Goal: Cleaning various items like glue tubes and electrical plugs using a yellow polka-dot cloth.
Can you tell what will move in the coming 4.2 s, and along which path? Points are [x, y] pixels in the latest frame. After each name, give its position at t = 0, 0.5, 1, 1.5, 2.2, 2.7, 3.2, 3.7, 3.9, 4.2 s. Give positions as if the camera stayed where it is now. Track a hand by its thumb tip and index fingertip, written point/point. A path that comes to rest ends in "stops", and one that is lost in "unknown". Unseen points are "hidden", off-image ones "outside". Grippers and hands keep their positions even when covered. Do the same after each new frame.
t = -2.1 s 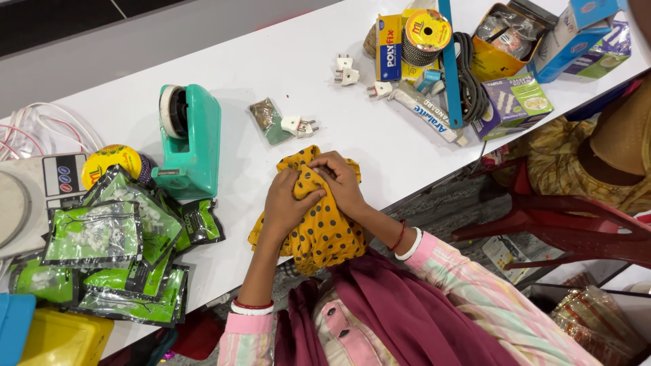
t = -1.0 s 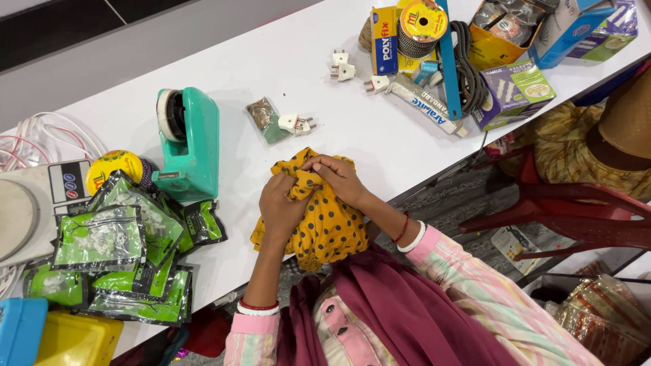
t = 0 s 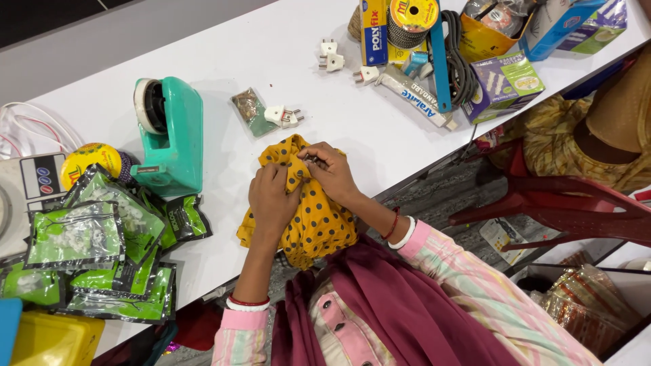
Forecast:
white electrical plug: [310, 160] [305, 163] [304, 164] [303, 164] [300, 170] [305, 170] [285, 171] [300, 137] [269, 142] [184, 209]
left hand: [303, 182]/[290, 171] [296, 185]/[289, 172] [313, 187]/[290, 164] [314, 188]/[292, 180] [287, 178]/[283, 173] [294, 185]/[282, 170] [268, 175]/[273, 163] [281, 183]/[286, 175] [288, 190]/[285, 177] [295, 186]/[289, 169]
right hand: [305, 163]/[300, 155] [302, 165]/[299, 158] [303, 164]/[301, 158] [301, 165]/[297, 160] [304, 172]/[298, 165] [312, 161]/[306, 158] [296, 160]/[291, 159] [313, 134]/[310, 134] [282, 140]/[280, 134] [192, 204]/[189, 197]

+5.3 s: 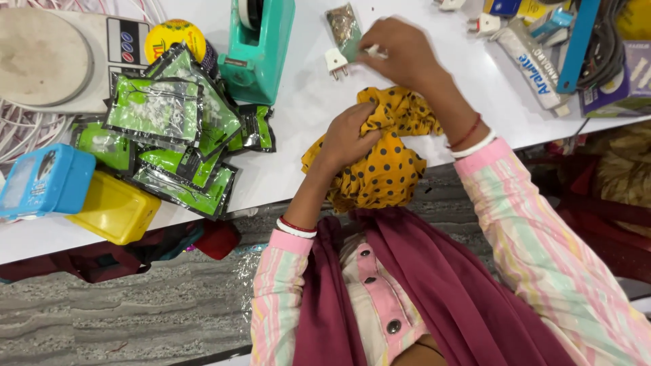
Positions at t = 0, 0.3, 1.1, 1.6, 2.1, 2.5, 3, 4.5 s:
yellow polka-dot cloth: [376, 153] [379, 149] [374, 148] [391, 142] [402, 137] [396, 140] stops
white electrical plug: [451, 3] hidden hidden [396, 95] [415, 72] [406, 93] [408, 80] hidden
left hand: [376, 132]/[372, 104] [375, 129]/[372, 100] [369, 127]/[371, 107] [376, 80]/[377, 66] [401, 103]/[399, 83] [389, 97]/[391, 82] [386, 89]/[390, 79] [408, 105]/[396, 75]

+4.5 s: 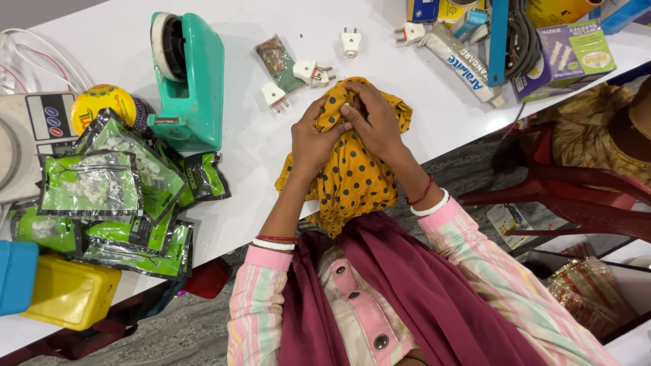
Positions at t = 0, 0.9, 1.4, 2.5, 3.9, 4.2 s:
yellow polka-dot cloth: [349, 161] [344, 163] [336, 171] [345, 162] [353, 168] [358, 162]
white electrical plug: hidden [332, 118] [332, 123] [307, 86] stops
white electrical plug: [413, 34] [413, 34] [413, 34] [413, 34] [355, 95] [360, 95]
left hand: [350, 123]/[334, 96] [321, 104]/[329, 104] [313, 97]/[327, 109] [333, 104]/[337, 119] [355, 103]/[350, 94] [361, 109]/[351, 99]
right hand: [342, 107]/[347, 83] [338, 126]/[326, 115] [328, 134]/[334, 120] [334, 65]/[330, 52] [353, 97]/[351, 81] [357, 95]/[359, 84]

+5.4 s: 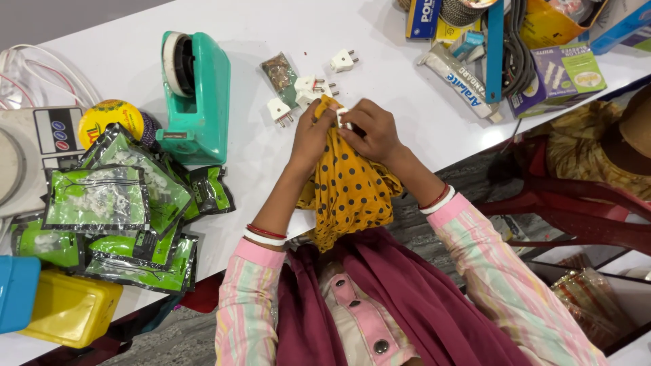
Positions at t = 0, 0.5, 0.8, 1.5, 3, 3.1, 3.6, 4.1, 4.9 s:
white electrical plug: [343, 117] [343, 100] [342, 113] [350, 123] [364, 99] [362, 110] [362, 96] [344, 83] [335, 87]
left hand: [332, 106]/[332, 101] [331, 103]/[341, 105] [321, 98]/[337, 103] [324, 102]/[335, 112] [331, 107]/[333, 129] [328, 106]/[333, 127] [333, 110]/[333, 130] [355, 129]/[341, 132] [347, 121]/[339, 134]
right hand: [339, 129]/[344, 117] [342, 110]/[345, 102] [344, 117]/[341, 104] [344, 122]/[342, 113] [345, 101]/[356, 92] [347, 111]/[356, 100] [353, 93]/[359, 91] [347, 91]/[354, 84] [454, 61]/[461, 54]

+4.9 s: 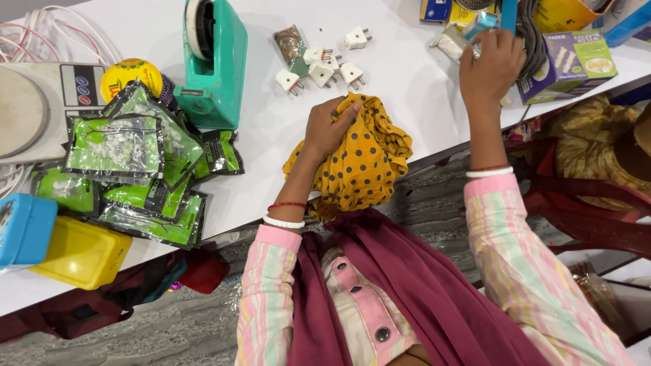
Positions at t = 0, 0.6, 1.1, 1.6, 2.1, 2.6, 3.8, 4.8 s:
yellow polka-dot cloth: [361, 158] [360, 149] [348, 150] [345, 148] [349, 144] [352, 158] [360, 113] [372, 103]
Araldite glue tube: [468, 59] [451, 45] [336, 115] [344, 101] [343, 109] [343, 113] [350, 106] hidden
left hand: [359, 104]/[351, 118] [347, 89]/[350, 98] [309, 82]/[324, 83] [323, 95]/[338, 83] [340, 94]/[330, 75] [323, 91]/[322, 75] [369, 122]/[362, 102] [356, 97]/[348, 102]
right hand: [470, 49]/[477, 42] [446, 59]/[467, 35] [336, 127]/[339, 96] [345, 110]/[357, 84] [345, 208]/[364, 172] [370, 207]/[363, 198] [379, 95]/[385, 96] [380, 115]/[398, 96]

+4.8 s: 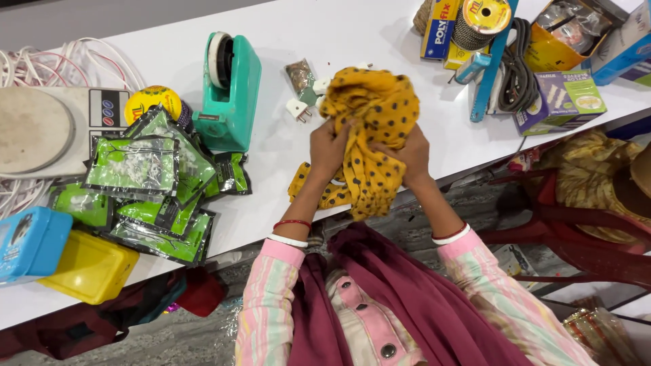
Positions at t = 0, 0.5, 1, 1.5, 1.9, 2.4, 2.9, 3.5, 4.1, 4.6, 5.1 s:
yellow polka-dot cloth: [368, 132] [363, 142] [365, 154] [364, 154] [358, 162] [362, 161] [375, 160] [432, 142] [360, 168] [355, 167] [366, 163]
Araldite glue tube: hidden hidden hidden hidden hidden hidden hidden [376, 149] [351, 87] [336, 112] [352, 126]
left hand: [354, 126]/[346, 131] [339, 121]/[322, 126] [346, 131]/[342, 132] [346, 138]/[340, 129] [340, 135]/[342, 130] [342, 132]/[341, 133] [352, 156]/[359, 137] [365, 162]/[361, 137] [350, 133]/[355, 124] [345, 136]/[356, 122] [369, 148]/[351, 108]
right hand: [376, 143]/[392, 126] [371, 156]/[383, 139] [379, 160]/[395, 140] [351, 173]/[370, 118] [356, 167]/[373, 132] [374, 172]/[390, 140] [388, 169]/[401, 147] [475, 136]/[495, 122] [401, 158]/[390, 135] [346, 178]/[378, 134] [370, 156]/[381, 137]

